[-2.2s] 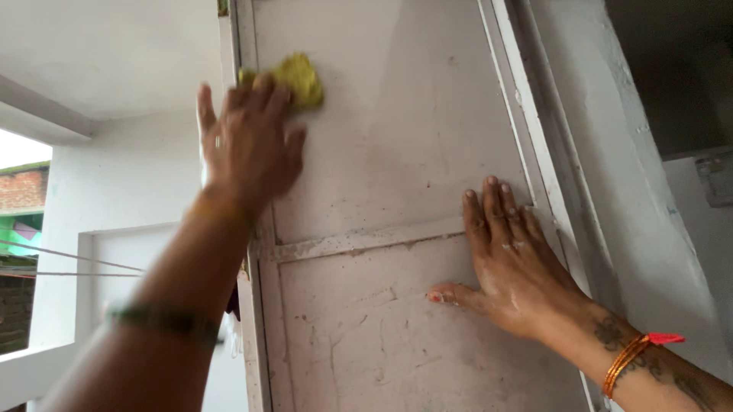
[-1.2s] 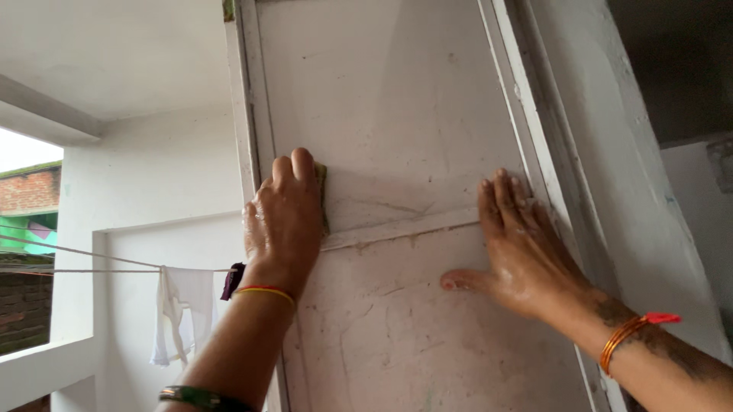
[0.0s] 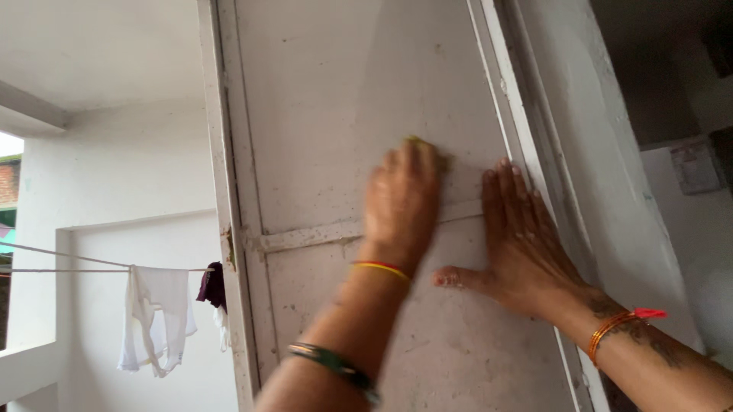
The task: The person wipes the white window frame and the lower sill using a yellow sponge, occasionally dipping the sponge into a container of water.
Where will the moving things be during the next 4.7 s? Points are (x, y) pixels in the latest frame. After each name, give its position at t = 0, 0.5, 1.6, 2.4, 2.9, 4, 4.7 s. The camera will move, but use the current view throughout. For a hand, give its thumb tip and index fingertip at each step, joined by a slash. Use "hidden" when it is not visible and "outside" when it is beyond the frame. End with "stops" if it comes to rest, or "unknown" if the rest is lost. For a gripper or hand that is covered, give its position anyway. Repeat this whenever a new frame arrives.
yellow sponge: (421, 158) (419, 148) (294, 98) (321, 55) (508, 108) (533, 109) (541, 76)
left hand: (419, 180)/(412, 143) (421, 159)/(408, 135) (307, 107)/(290, 94) (339, 69)/(339, 58) (503, 128)/(507, 111) (404, 161)/(407, 146) (417, 164)/(417, 151)
right hand: (437, 273)/(489, 168) (445, 271)/(495, 169) (462, 267)/(502, 174) (469, 271)/(510, 176) (468, 267)/(509, 171) (543, 153)/(538, 144) (534, 96)/(523, 102)

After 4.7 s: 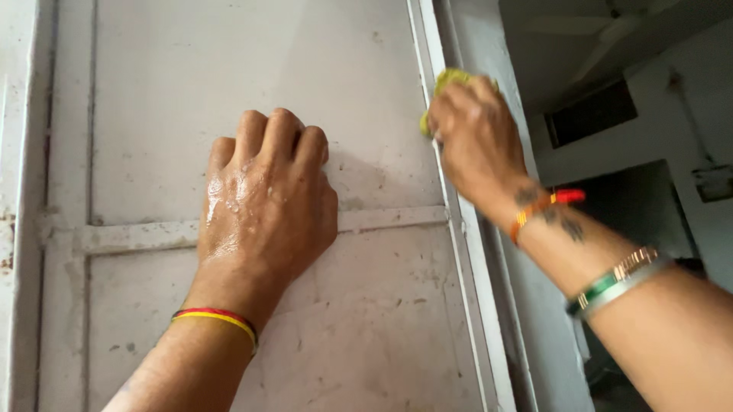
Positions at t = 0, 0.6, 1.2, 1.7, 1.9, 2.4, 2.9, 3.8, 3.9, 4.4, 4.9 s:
yellow sponge: (454, 98) (439, 128) (459, 228) (445, 181) (464, 261) (455, 220) (453, 244) (421, 198) (433, 209) (351, 278) (382, 321)
left hand: (310, 177)/(312, 160) (307, 180)/(309, 162) (305, 189)/(307, 165) (309, 196)/(311, 171) (314, 212)/(314, 183) (336, 242)/(335, 204) (332, 260)/(327, 199) (334, 267)/(329, 198) (335, 269)/(328, 200) (331, 283)/(328, 200) (318, 272)/(324, 198)
right hand: (444, 120)/(433, 124) (447, 133)/(433, 140) (460, 240)/(447, 242) (439, 183)/(444, 193) (476, 269)/(465, 277) (456, 217)/(467, 223) (457, 241)/(459, 245) (419, 226)/(416, 212) (431, 222)/(431, 187) (388, 300)/(354, 283) (406, 334)/(371, 317)

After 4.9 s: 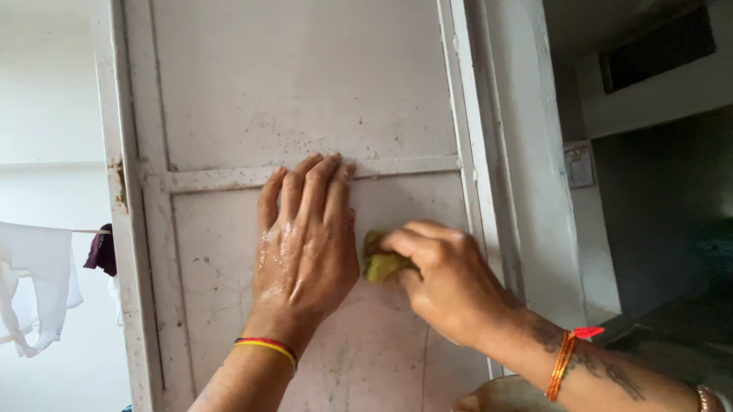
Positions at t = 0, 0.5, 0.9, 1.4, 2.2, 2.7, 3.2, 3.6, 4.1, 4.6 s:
yellow sponge: (385, 257) (507, 355) (513, 383) outside (398, 216) (330, 199) (371, 255) (323, 174) (296, 238) (392, 258)
left hand: (332, 216)/(337, 157) (378, 265)/(380, 256) (370, 279)/(383, 261) (375, 291)/(386, 268) (393, 247)/(376, 216) (342, 253)/(349, 198) (393, 340)/(402, 269) (382, 243)/(336, 164) (342, 326)/(329, 251) (423, 334)/(426, 266)
right hand: (404, 269)/(376, 253) (513, 367)/(490, 345) outside outside (402, 217)/(385, 221) (369, 254)/(361, 236) (419, 222)/(425, 157) (404, 283)/(425, 164) (418, 286)/(419, 162) (430, 283)/(417, 165)

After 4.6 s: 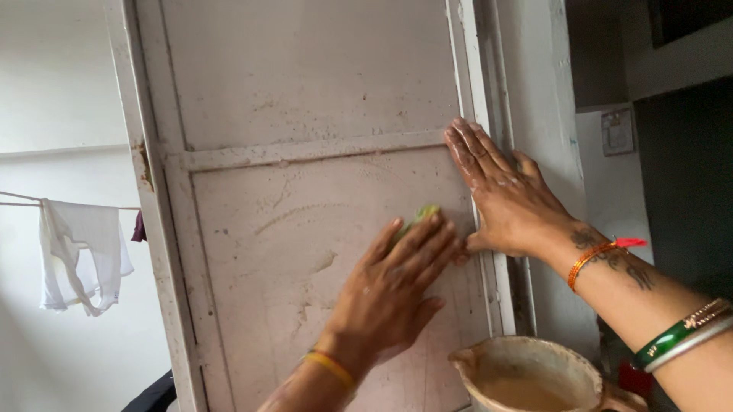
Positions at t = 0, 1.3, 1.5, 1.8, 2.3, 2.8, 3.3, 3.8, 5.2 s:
yellow sponge: (420, 227) (289, 182) (303, 249) (280, 294) (241, 310) (218, 231) outside (293, 352) (378, 391)
left hand: (452, 304)/(456, 235) (309, 224)/(300, 156) (314, 298)/(311, 238) (298, 330)/(279, 272) (269, 335)/(228, 281) (253, 261)/(200, 207) outside/(251, 398) (299, 390)/(304, 329) outside
right hand: (461, 253)/(448, 127) (455, 264)/(455, 136) (385, 241)/(431, 126) (282, 250)/(317, 164) (296, 293)/(302, 234) (295, 305)/(298, 249) (298, 318)/(296, 261) (328, 303)/(300, 255) (387, 318)/(349, 229)

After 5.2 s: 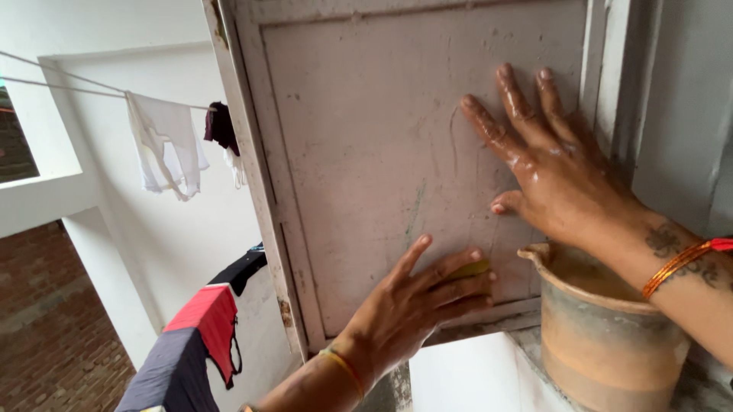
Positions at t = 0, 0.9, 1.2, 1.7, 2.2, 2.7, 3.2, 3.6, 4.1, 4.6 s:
yellow sponge: (464, 275) (420, 245) (335, 229) (384, 294) (401, 317) (425, 301) (514, 89) (509, 175) (577, 204) (599, 55)
stained plastic mug with spout: (609, 330) (609, 330) (609, 330) (609, 330) (609, 330) (609, 330) (654, 324) outside outside outside
left hand: (423, 332)/(489, 297) (397, 291)/(450, 261) (311, 263)/(363, 237) (368, 313)/(400, 295) (393, 345)/(409, 320) (412, 314)/(444, 297) (528, 157)/(557, 97) (490, 199)/(538, 191) (541, 247)/(597, 214) (613, 101)/(624, 48)
right hand: (486, 206)/(461, 102) (491, 220)/(467, 121) (493, 219)/(470, 120) (493, 218)/(472, 121) (495, 221)/(471, 122) (504, 222)/(479, 119) (641, 265)/(588, 238) outside/(703, 275) (650, 146)/(658, 140) (641, 177)/(619, 163)

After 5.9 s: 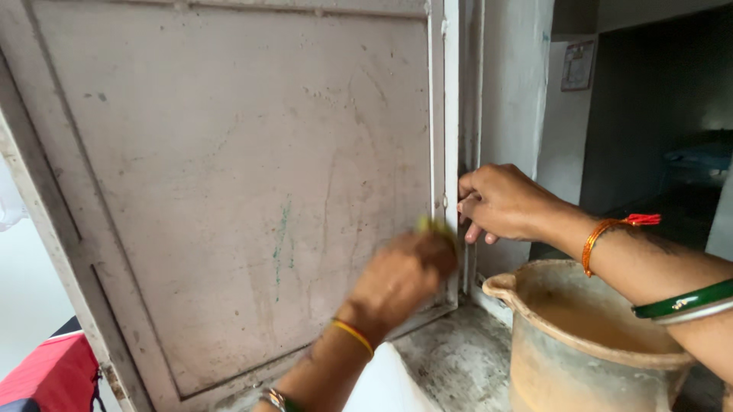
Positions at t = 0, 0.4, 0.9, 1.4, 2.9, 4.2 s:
yellow sponge: (435, 239) (434, 233) (389, 300) (438, 284) (429, 298) (472, 303)
left hand: (430, 273)/(446, 265) (432, 259)/(449, 231) (397, 315)/(395, 319) (446, 315)/(457, 307) (432, 318)/(437, 306) (447, 303)/(453, 301)
right hand: (460, 202)/(459, 210) (461, 209)/(462, 220) (461, 216)/(472, 226) (456, 219)/(470, 227) (466, 226)/(482, 244) (479, 397)/(477, 352)

